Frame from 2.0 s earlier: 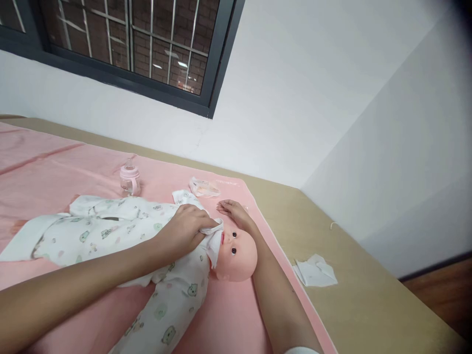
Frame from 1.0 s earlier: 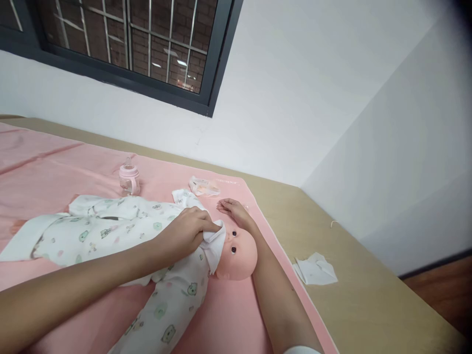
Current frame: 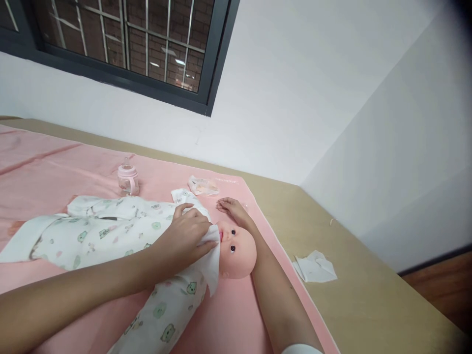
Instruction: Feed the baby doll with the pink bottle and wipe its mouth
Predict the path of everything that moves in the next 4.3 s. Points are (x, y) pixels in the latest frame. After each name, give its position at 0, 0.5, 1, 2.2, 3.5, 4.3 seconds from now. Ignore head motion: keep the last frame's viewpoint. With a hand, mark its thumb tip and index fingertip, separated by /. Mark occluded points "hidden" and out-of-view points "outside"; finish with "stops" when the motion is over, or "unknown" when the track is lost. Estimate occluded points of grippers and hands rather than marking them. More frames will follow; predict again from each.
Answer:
white tissue: (211, 258) (210, 250) (212, 242) (194, 213) (223, 193) (198, 181)
left hand: (211, 236)/(199, 244) (208, 232)/(202, 238) (201, 230)/(219, 231) (199, 202)/(207, 208) (125, 180)/(127, 163) (129, 181)/(132, 173)
right hand: (220, 202)/(219, 202) (220, 202)/(220, 203) (220, 202)/(220, 202) (220, 188)/(214, 181) (231, 179)/(231, 176) (215, 185)/(213, 177)

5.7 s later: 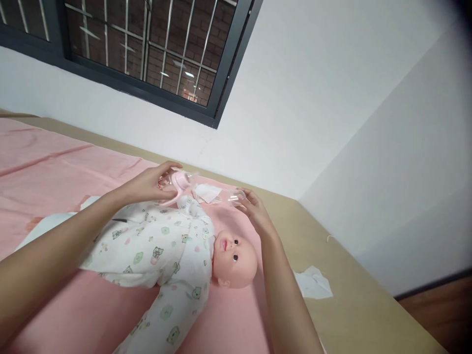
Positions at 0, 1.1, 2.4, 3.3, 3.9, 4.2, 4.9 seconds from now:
pink baby bottle: (174, 185) (193, 207) (188, 205) (188, 203) (241, 201) (250, 215) (251, 217)
clear bottle cap: (238, 199) (218, 201) (213, 202) (211, 202) (256, 192) (258, 205) (260, 205)
left hand: (173, 191)/(181, 170) (191, 217)/(205, 195) (185, 213)/(201, 195) (187, 212)/(199, 196) (177, 190)/(179, 184) (156, 195)/(157, 192) (145, 200)/(147, 200)
right hand: (239, 195)/(237, 191) (213, 202)/(216, 194) (203, 207)/(213, 198) (200, 205)/(212, 196) (251, 194)/(257, 182) (255, 203)/(260, 194) (274, 209)/(270, 207)

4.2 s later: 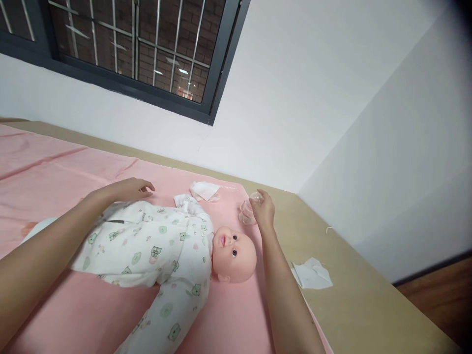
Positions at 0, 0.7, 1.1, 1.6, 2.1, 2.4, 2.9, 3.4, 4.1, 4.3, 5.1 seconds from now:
pink baby bottle: (249, 210) (250, 212) (250, 212) (250, 212) (250, 212) (250, 212) (250, 212) (250, 212) (250, 212) (250, 212) (233, 194)
clear bottle cap: (257, 200) (258, 200) (258, 200) (258, 200) (258, 200) (258, 200) (258, 200) (258, 200) (258, 200) (258, 200) (253, 185)
left hand: (153, 195)/(154, 192) (143, 200)/(145, 200) (140, 203)/(145, 202) (139, 203)/(145, 203) (139, 203)/(145, 203) (139, 203)/(145, 203) (139, 203)/(144, 202) (143, 202)/(143, 203) (140, 200)/(143, 202) (140, 200)/(144, 201) (171, 180)/(176, 173)
right hand: (253, 198)/(258, 189) (272, 203)/(269, 202) (259, 215)/(259, 213) (249, 221)/(247, 216) (249, 220)/(247, 214) (250, 221)/(247, 216) (250, 221)/(248, 216) (249, 220)/(247, 215) (263, 208)/(262, 203) (268, 197)/(266, 194) (244, 186)/(251, 176)

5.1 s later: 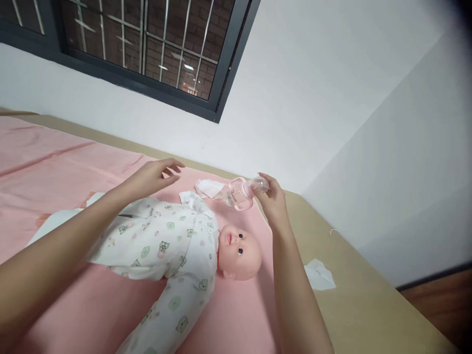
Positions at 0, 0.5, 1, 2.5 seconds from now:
pink baby bottle: (239, 193) (206, 202) (204, 202) (199, 197)
clear bottle cap: (260, 185) (227, 194) stops
left hand: (180, 177)/(183, 170) (212, 213)/(214, 187) (206, 215)/(216, 188) (200, 208)/(212, 181)
right hand: (252, 186)/(258, 175) (216, 195)/(226, 184) (215, 196)/(225, 185) (218, 196)/(228, 183)

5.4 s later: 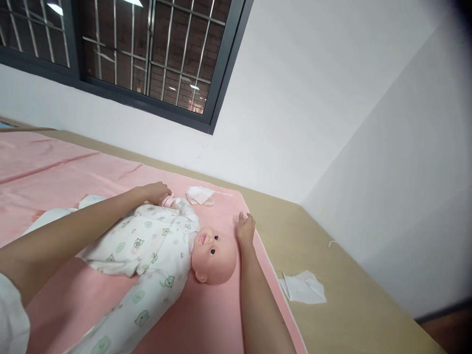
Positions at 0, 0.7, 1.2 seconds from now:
pink baby bottle: (167, 201) (143, 185) (142, 186)
left hand: (161, 205)/(168, 200) (147, 189)/(144, 183) (135, 181)/(127, 166)

